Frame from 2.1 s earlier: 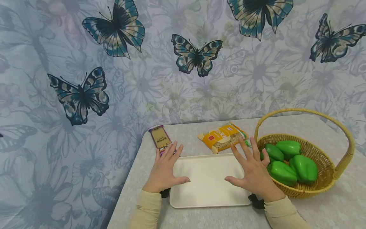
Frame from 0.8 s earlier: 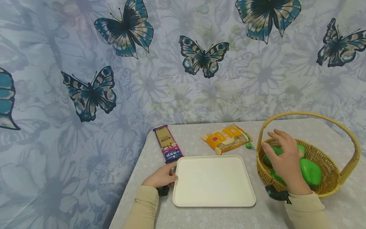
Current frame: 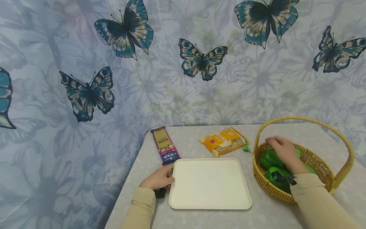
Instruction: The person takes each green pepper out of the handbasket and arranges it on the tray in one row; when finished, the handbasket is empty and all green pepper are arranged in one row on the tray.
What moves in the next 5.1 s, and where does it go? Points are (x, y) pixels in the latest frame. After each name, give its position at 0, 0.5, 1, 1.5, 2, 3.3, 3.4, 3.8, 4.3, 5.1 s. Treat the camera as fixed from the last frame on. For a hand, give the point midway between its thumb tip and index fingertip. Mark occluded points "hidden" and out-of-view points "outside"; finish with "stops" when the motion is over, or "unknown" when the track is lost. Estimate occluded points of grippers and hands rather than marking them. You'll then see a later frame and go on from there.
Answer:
green bell pepper: (271, 159) (267, 159) (266, 158) (267, 155) (267, 151) (265, 156) (266, 155) (269, 151) (243, 158) (182, 161)
right hand: (261, 139) (253, 153) (255, 158) (257, 150) (261, 142) (255, 153) (257, 152) (259, 147) (234, 155) (174, 159)

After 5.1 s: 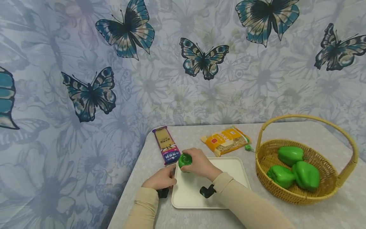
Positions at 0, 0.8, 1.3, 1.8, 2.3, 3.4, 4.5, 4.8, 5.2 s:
green bell pepper: (290, 155) (290, 155) (290, 155) (290, 155) (290, 155) (284, 155) (278, 155) (276, 154) (281, 153)
right hand: (177, 160) (172, 160) (192, 149) (262, 139) (286, 140) (275, 149) (268, 149) stops

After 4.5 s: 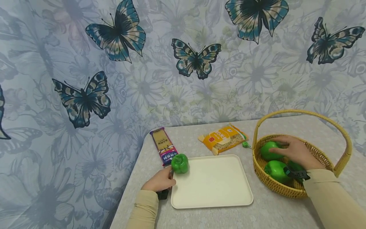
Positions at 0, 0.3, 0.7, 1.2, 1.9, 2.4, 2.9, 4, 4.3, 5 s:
green bell pepper: (272, 151) (270, 150) (274, 149) (274, 148) (273, 149) (276, 143) (272, 149) (199, 161) stops
right hand: (264, 145) (264, 145) (266, 144) (265, 144) (266, 146) (268, 139) (265, 146) (192, 158) stops

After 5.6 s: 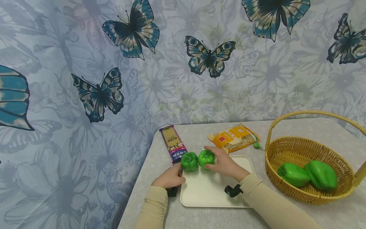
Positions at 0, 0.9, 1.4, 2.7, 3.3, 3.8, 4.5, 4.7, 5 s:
green bell pepper: (294, 174) (294, 174) (291, 173) (289, 165) (288, 163) (286, 157) stops
right hand: (200, 156) (265, 147) (273, 164) (272, 161) (272, 158) (275, 151) stops

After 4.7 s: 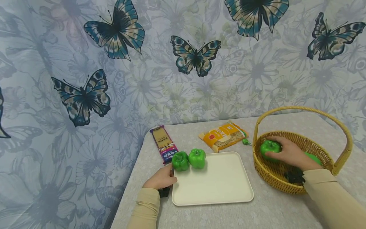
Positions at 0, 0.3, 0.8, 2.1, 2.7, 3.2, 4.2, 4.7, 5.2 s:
green bell pepper: (271, 151) (271, 151) (273, 143) (214, 159) stops
green bell pepper: (312, 160) (312, 160) (312, 160) (312, 160) (312, 160) (312, 160) (312, 160) (299, 166) (292, 162)
right hand: (261, 146) (261, 146) (264, 138) (207, 155) (206, 156) (223, 149) (281, 150) (279, 149) (271, 147)

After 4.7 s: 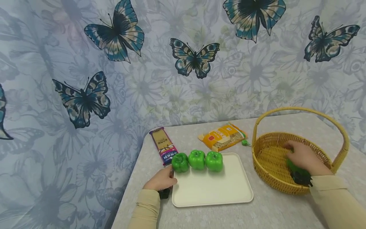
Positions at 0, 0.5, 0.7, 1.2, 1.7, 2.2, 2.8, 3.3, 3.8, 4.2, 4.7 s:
green bell pepper: (296, 165) (288, 161) (287, 160) (286, 159) (281, 154) (280, 152) (282, 153) (282, 151) (266, 141) (238, 153) (232, 156)
right hand: (278, 149) (270, 148) (272, 145) (276, 148) (272, 145) (272, 149) (272, 148) (273, 146) (258, 139) (231, 152) (225, 156)

